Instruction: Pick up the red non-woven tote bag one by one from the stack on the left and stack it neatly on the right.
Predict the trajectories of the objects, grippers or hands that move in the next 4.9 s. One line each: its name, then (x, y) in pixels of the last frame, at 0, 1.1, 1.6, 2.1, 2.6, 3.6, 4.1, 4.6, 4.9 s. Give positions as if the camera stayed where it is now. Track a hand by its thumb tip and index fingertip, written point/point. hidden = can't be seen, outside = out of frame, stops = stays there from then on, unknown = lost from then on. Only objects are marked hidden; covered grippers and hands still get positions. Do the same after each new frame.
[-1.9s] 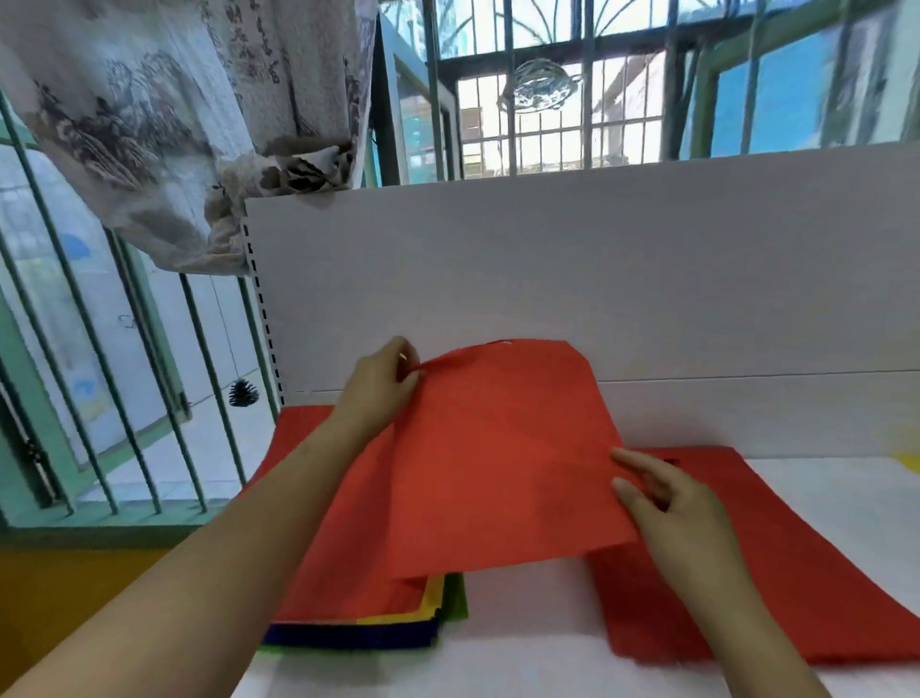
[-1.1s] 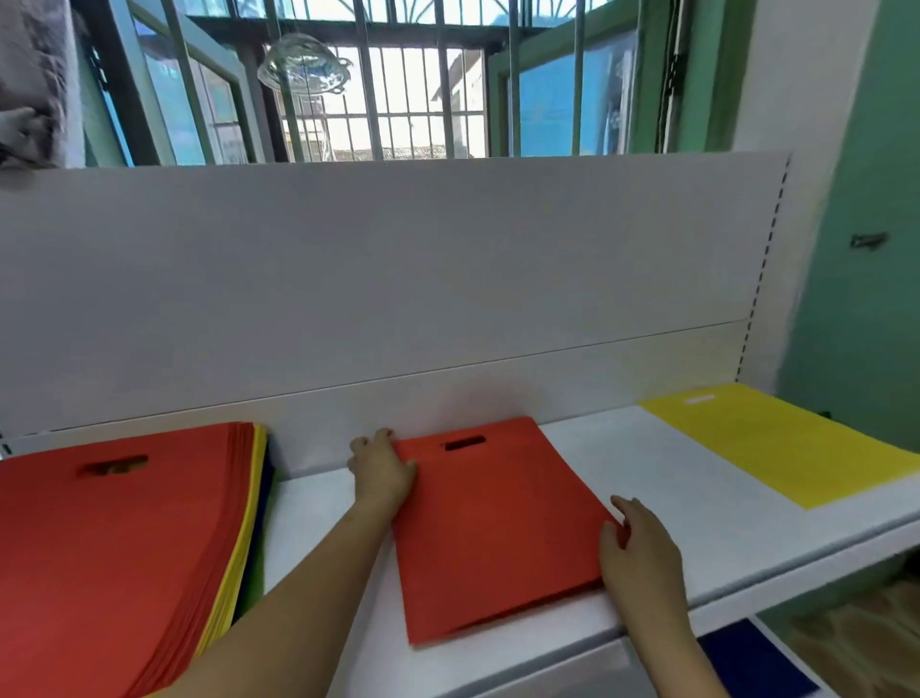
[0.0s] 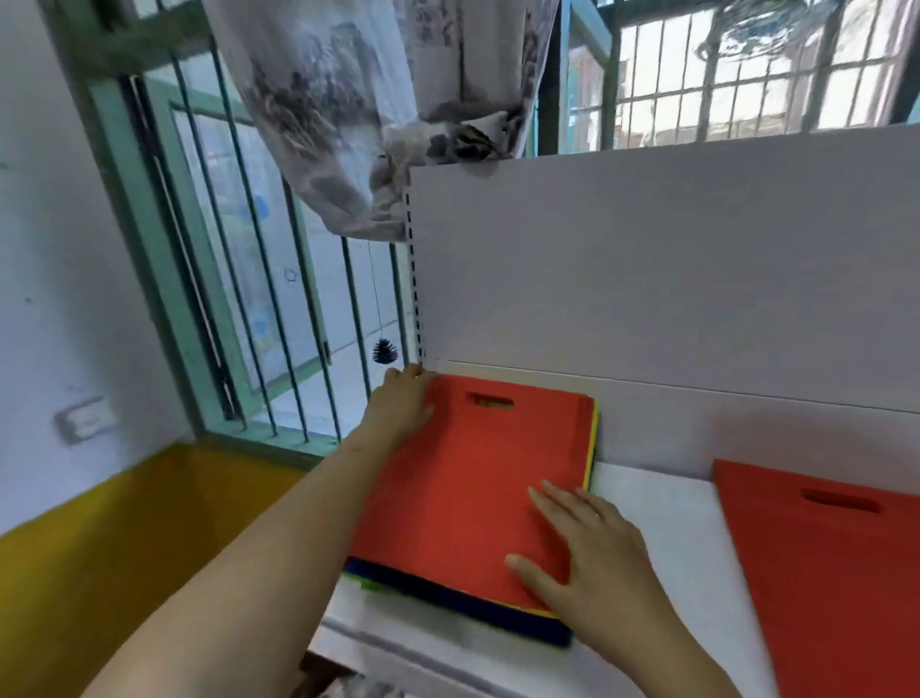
red non-woven tote bag: (467, 482) (700, 500) outside outside outside outside outside hidden hidden
red non-woven tote bag: hidden (452, 461) (452, 461) (452, 461) (452, 461) (497, 488) (783, 555) outside outside
left hand: (428, 404)/(436, 374) (605, 383)/(597, 373) (772, 498)/(757, 462) (778, 495)/(718, 462) (603, 384)/(603, 355) (462, 419)/(460, 407) (669, 431)/(674, 398) (765, 504)/(719, 453) (751, 498)/(716, 449)
right hand: (516, 554)/(526, 473) (848, 560)/(842, 535) outside outside (725, 512)/(740, 485) (605, 508)/(594, 496) outside outside outside

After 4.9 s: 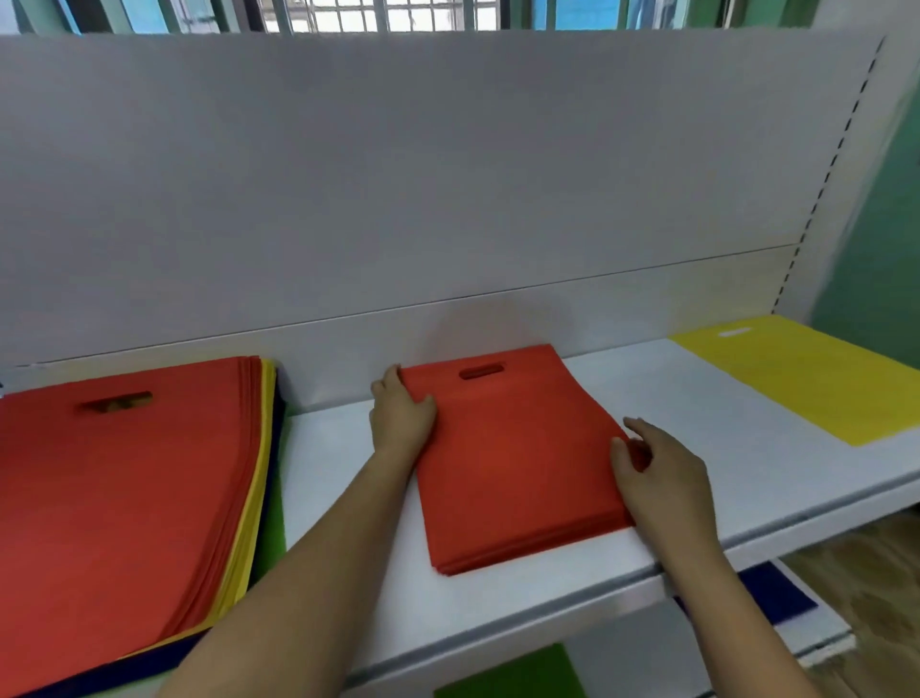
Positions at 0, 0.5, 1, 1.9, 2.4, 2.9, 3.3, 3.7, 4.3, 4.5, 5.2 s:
red non-woven tote bag: (101, 504) (101, 504) (141, 516) (286, 442) (521, 441) (522, 454) (503, 445) stops
red non-woven tote bag: hidden hidden hidden (88, 509) (88, 509) (88, 509) (88, 509) (88, 509) (98, 531) (96, 529) (480, 430)
left hand: (427, 396)/(398, 364) (295, 318)/(301, 309) (57, 459)/(21, 408) (218, 362)/(207, 345) (415, 360)/(433, 344) (426, 394)/(422, 375) (360, 346)/(358, 323) (90, 384)/(84, 352) (45, 459)/(23, 457) (48, 442)/(28, 438) (367, 341)/(387, 322)
right hand: (616, 438)/(625, 418) (359, 417)/(362, 376) (90, 610)/(127, 506) (422, 422)/(407, 397) (636, 437)/(624, 412) (635, 439)/(616, 417) (505, 407)/(505, 377) (125, 549)/(174, 440) (129, 563)/(155, 521) (206, 490)/(222, 477) (582, 416)/(592, 406)

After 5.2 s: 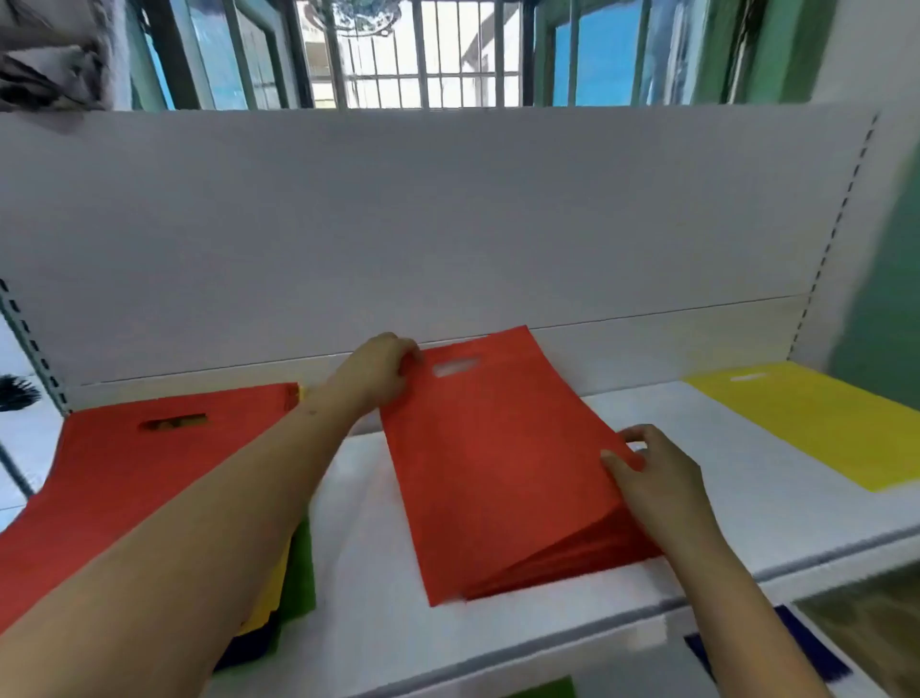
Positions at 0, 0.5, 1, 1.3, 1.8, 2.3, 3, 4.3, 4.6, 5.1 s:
red non-woven tote bag: (503, 461) (535, 491) (536, 472) (536, 472) (536, 472) (536, 472) (536, 472) hidden hidden hidden
red non-woven tote bag: (144, 496) (144, 496) (144, 496) (144, 496) (132, 547) (135, 552) (122, 568) (543, 482) (542, 479) (463, 476)
left hand: (400, 372)/(418, 355) (450, 423)/(438, 412) (403, 363)/(406, 352) (183, 394)/(196, 371) (77, 468)/(90, 456) (90, 472)/(102, 466) (126, 489)/(110, 465) (465, 426)/(449, 385) (463, 428)/(423, 395) (286, 363)/(282, 329)
right hand: (603, 449)/(613, 440) (655, 483)/(653, 480) (619, 449)/(620, 439) (287, 499)/(291, 455) (170, 581)/(196, 520) (209, 558)/(204, 545) (219, 566)/(215, 550) (642, 487)/(636, 465) (636, 466)/(639, 458) (386, 465)/(407, 414)

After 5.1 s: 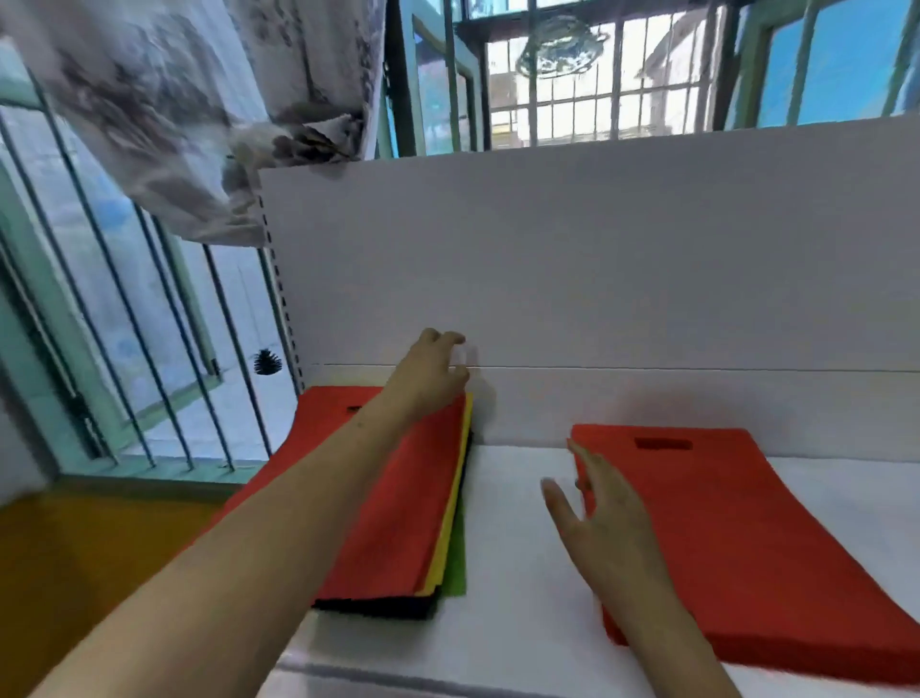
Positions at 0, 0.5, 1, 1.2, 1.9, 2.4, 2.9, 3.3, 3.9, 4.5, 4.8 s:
red non-woven tote bag: (374, 496) (350, 502) (349, 504) (349, 499) (648, 508) (707, 545) (682, 523) stops
red non-woven tote bag: hidden hidden hidden hidden (366, 477) (366, 477) (366, 477) (366, 477) (352, 494) (418, 478) (609, 462)
left hand: (461, 370)/(460, 340) (323, 445)/(311, 411) (322, 441)/(312, 432) (310, 439)/(312, 437) (572, 413)/(566, 400) (624, 476)/(599, 449) (616, 453)/(589, 421) (418, 391)/(411, 371) (337, 439)/(321, 421) (402, 386)/(391, 377) (523, 387)/(513, 367)
right hand: (545, 482)/(567, 437) (363, 557)/(394, 478) (379, 526)/(389, 498) (397, 511)/(389, 494) (753, 534)/(758, 495) (873, 546)/(873, 535) (839, 516)/(857, 495) (433, 495)/(457, 436) (387, 523)/(406, 479) (519, 472)/(511, 452) (726, 491)/(711, 447)

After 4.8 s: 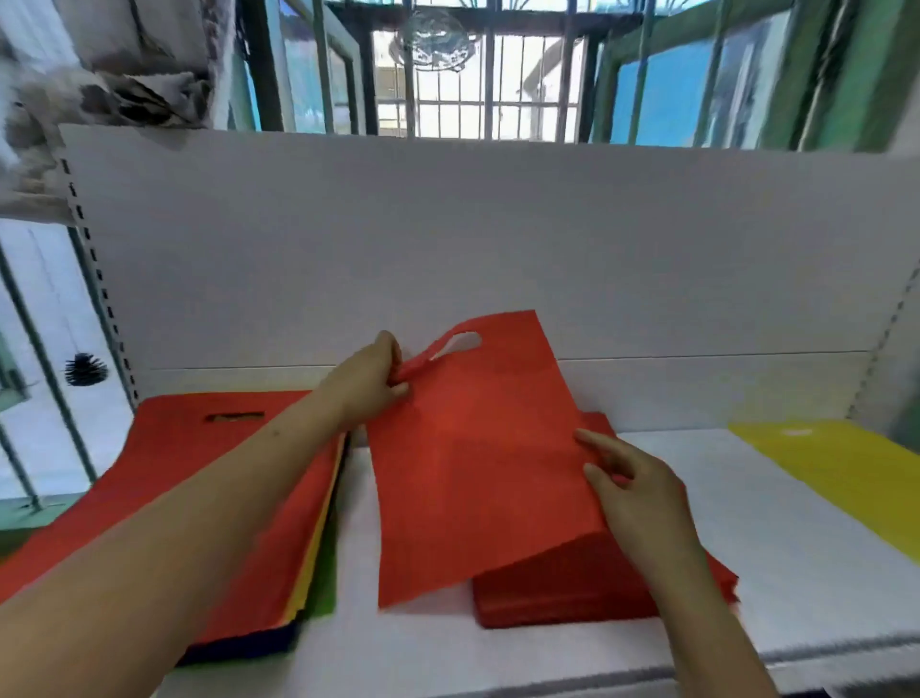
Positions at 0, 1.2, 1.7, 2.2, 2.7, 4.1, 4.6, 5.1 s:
red non-woven tote bag: (482, 453) (580, 513) (513, 486) (513, 486) (513, 486) hidden hidden hidden
red non-woven tote bag: (180, 468) (180, 468) (180, 468) (217, 522) (206, 509) (580, 513) (522, 487) (522, 487)
red non-woven tote bag: hidden hidden hidden hidden (193, 493) (193, 493) (193, 493) (243, 525)
left hand: (403, 384)/(392, 363) (498, 434)/(488, 404) (325, 380)/(334, 360) (195, 451)/(167, 410) (175, 422)/(167, 418) (507, 442)/(496, 417) (370, 377)/(372, 366) (175, 459)/(162, 421)
right hand: (583, 469)/(570, 429) (705, 509)/(711, 496) (327, 506)/(355, 434) (214, 577)/(273, 489) (297, 497)/(284, 505) (682, 515)/(684, 510) (429, 488)/(429, 449) (220, 585)/(271, 487)

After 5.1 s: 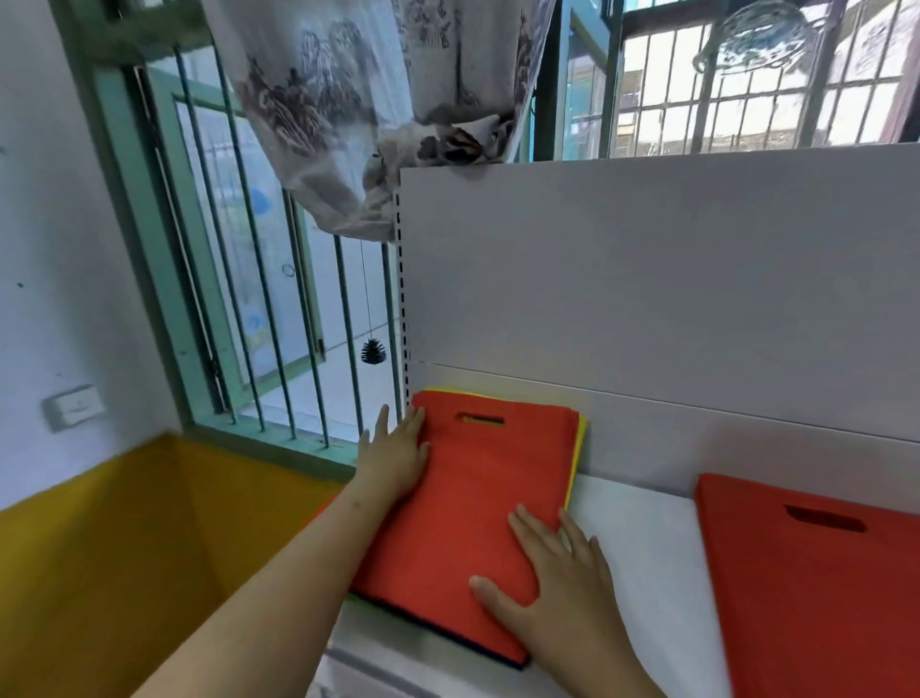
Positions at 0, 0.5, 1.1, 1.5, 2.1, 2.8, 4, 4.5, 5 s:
red non-woven tote bag: (460, 511) (462, 505) (762, 539) (880, 663) (842, 624) (842, 624) hidden hidden hidden
red non-woven tote bag: hidden hidden (448, 488) (448, 488) (448, 488) (458, 513) (889, 655) outside outside
left hand: (426, 441)/(420, 406) (420, 432)/(425, 440) (662, 420)/(662, 420) (766, 551)/(750, 512) (729, 489)/(724, 467) (457, 436)/(443, 393) (765, 485)/(759, 441) (781, 544)/(753, 506) (550, 407)/(542, 375)
right hand: (479, 581)/(509, 495) (501, 533)/(494, 512) outside outside outside (500, 578)/(507, 503) outside outside (605, 521)/(629, 456)

